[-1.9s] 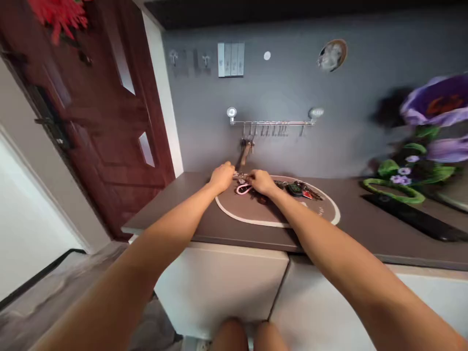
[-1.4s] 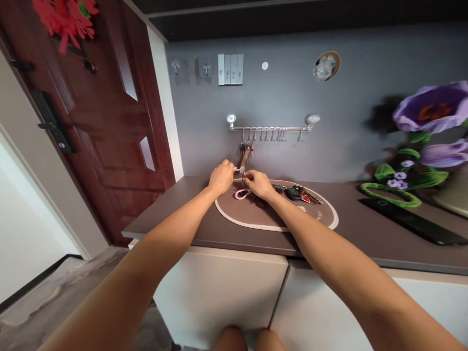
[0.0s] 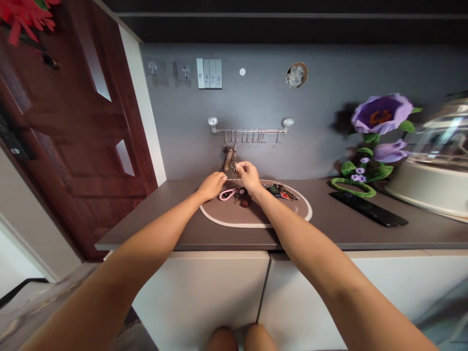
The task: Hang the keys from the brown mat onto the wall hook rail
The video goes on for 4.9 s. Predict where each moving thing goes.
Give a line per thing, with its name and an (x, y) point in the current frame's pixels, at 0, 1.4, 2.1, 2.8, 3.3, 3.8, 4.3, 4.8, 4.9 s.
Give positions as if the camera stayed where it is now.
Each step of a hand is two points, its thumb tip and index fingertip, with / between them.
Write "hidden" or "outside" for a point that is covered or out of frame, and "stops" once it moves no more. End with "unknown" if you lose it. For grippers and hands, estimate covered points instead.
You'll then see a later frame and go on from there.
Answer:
small silver key bunch: (235, 170) (238, 149) stops
black-headed key: hidden hidden hidden hidden hidden (216, 190) (216, 189) (224, 184) (224, 183)
left hand: (226, 177)/(226, 182) (225, 177)/(226, 183) (225, 178)/(226, 183) (225, 181)/(228, 181) (223, 190)/(228, 191) (218, 190)/(222, 191) (216, 185)/(220, 185) (225, 180)/(225, 178) (226, 177)/(225, 177)
right hand: (236, 163)/(236, 168) (241, 136)/(238, 141) unknown

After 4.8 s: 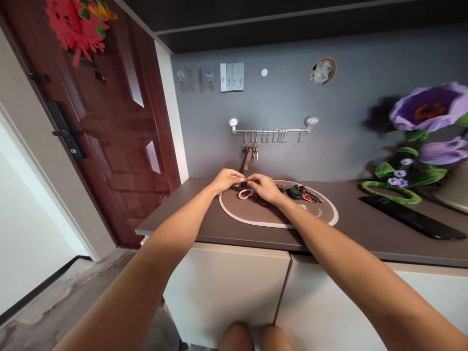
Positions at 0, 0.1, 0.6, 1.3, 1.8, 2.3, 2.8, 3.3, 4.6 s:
black-headed key: (244, 184) (243, 183) (245, 181) (262, 165) (264, 148) stops
left hand: (245, 180)/(244, 178) (246, 178)/(245, 177) (248, 176)/(247, 176) (252, 179)/(253, 182) (251, 180)/(253, 183) (249, 179)/(252, 182) (247, 176)/(250, 177) (254, 172)/(255, 170) (247, 188)/(249, 190)
right hand: (249, 182)/(246, 182) (249, 181)/(246, 181) (250, 177)/(249, 180) (266, 158)/(265, 161) (268, 138)/(266, 141) (266, 143)/(264, 145) (268, 148)/(265, 145) (272, 158)/(269, 155) (266, 177)/(261, 176)

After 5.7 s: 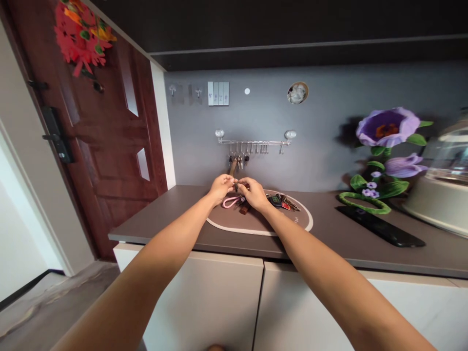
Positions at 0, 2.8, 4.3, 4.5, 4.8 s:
small dark key on a ring: (236, 186) (251, 161) stops
keys with pink loop strap: (231, 202) (231, 202) (237, 193) (238, 191) (239, 190)
left hand: (234, 179)/(233, 180) (238, 189)/(241, 190) (238, 187)/(240, 186) (239, 185)/(241, 184) (241, 184)/(243, 184)
right hand: (240, 185)/(238, 184) (256, 165)/(253, 164) (249, 191)/(245, 188) (246, 189)/(244, 188) (244, 188)/(243, 189)

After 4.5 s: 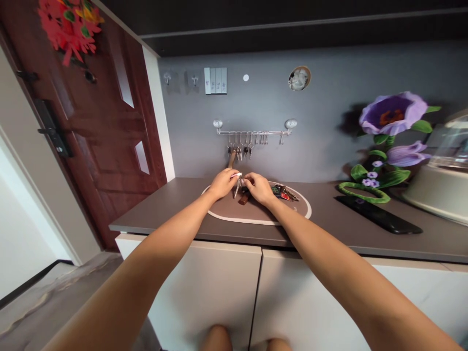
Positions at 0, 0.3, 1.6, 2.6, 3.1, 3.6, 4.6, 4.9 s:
keys with pink loop strap: (238, 182) (239, 181) (242, 177) (250, 168) (252, 155) (250, 154) (252, 158) (254, 158)
left hand: (238, 176)/(240, 175) (240, 175)/(242, 175) (238, 175)/(242, 175) (240, 175)/(244, 178) (241, 176)/(244, 178) (239, 174)/(243, 177) (241, 179)/(244, 181) (243, 183)/(246, 184)
right hand: (246, 180)/(243, 179) (244, 179)/(242, 180) (251, 170)/(250, 173) (261, 154)/(261, 159) (261, 141)/(259, 147) (261, 141)/(257, 146) (258, 153)/(257, 150) (259, 160)/(260, 153)

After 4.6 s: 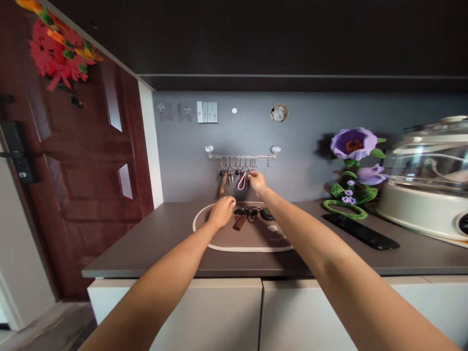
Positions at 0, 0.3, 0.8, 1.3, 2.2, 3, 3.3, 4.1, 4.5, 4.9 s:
keys with dark brown leather tag: (240, 220) (240, 220) (240, 220) (240, 220) (240, 219) (244, 217) (246, 215) (252, 209) (255, 192) (254, 185)
left hand: (234, 202)/(236, 203) (236, 206)/(238, 207) (242, 204)/(244, 203) (242, 209)/(240, 210) (238, 201)/(239, 204) (244, 191)/(246, 193) (242, 192)/(244, 192) (245, 190)/(247, 191) (241, 190)/(244, 193) (239, 188)/(243, 192)
right hand: (248, 175)/(246, 172) (249, 182)/(249, 175) (256, 198)/(254, 195) (254, 201)/(249, 198) (251, 202)/(247, 200) (250, 198)/(248, 196) (249, 196)/(247, 194) (256, 186)/(255, 189) (257, 165)/(258, 170) (255, 162)/(255, 168)

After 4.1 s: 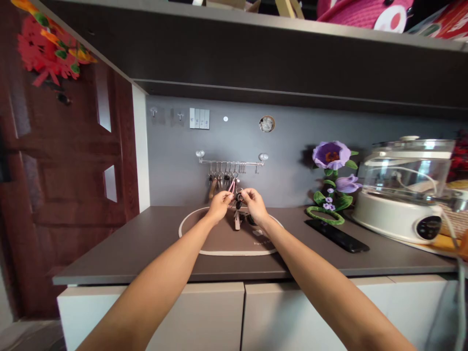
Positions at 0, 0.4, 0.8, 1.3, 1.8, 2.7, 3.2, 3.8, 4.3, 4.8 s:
keys with dark brown leather tag: (238, 213) (240, 196) (240, 189) stops
left hand: (233, 195)/(234, 196) (229, 195)/(232, 198) (227, 193)/(231, 197) (227, 193)/(232, 196) (227, 195)/(231, 200) (236, 214)/(237, 215) (235, 219)/(237, 223) (232, 217)/(232, 221) (229, 209)/(230, 209) (226, 202)/(225, 198)
right hand: (243, 191)/(242, 194) (245, 171)/(246, 176) (243, 168)/(243, 174) (243, 170)/(242, 174) (242, 175)/(241, 178) (247, 194)/(246, 188) (249, 205)/(246, 202) (248, 206)/(244, 204) (246, 208)/(241, 206) (240, 207)/(236, 204)

